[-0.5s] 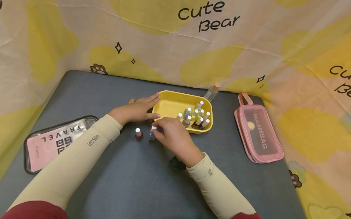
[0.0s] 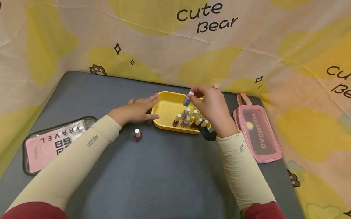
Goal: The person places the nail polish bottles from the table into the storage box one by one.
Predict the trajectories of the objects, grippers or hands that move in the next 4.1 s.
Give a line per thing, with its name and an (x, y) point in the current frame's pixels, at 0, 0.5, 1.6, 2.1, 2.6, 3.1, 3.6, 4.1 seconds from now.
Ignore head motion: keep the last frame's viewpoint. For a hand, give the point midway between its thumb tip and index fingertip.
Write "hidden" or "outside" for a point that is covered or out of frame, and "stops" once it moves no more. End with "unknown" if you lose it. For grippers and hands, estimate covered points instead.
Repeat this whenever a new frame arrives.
blue nail polish bottle with white cap: (188, 99) (193, 103) (192, 107) (193, 109) (194, 111) (194, 111) hidden hidden
red nail polish bottle with white cap: (138, 135) (138, 135) (138, 135) (138, 135) (140, 139) (144, 136) (176, 105) (183, 107)
right hand: (186, 95) (192, 98) (191, 105) (184, 104) (138, 139) (142, 137) (177, 106) (182, 108)

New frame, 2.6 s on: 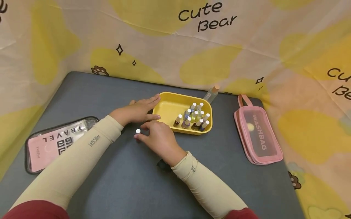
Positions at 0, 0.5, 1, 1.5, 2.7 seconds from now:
red nail polish bottle with white cap: (138, 136) (142, 132) (175, 103) (182, 106) (181, 109)
right hand: (136, 133) (139, 131) (175, 102) (181, 105) (180, 109)

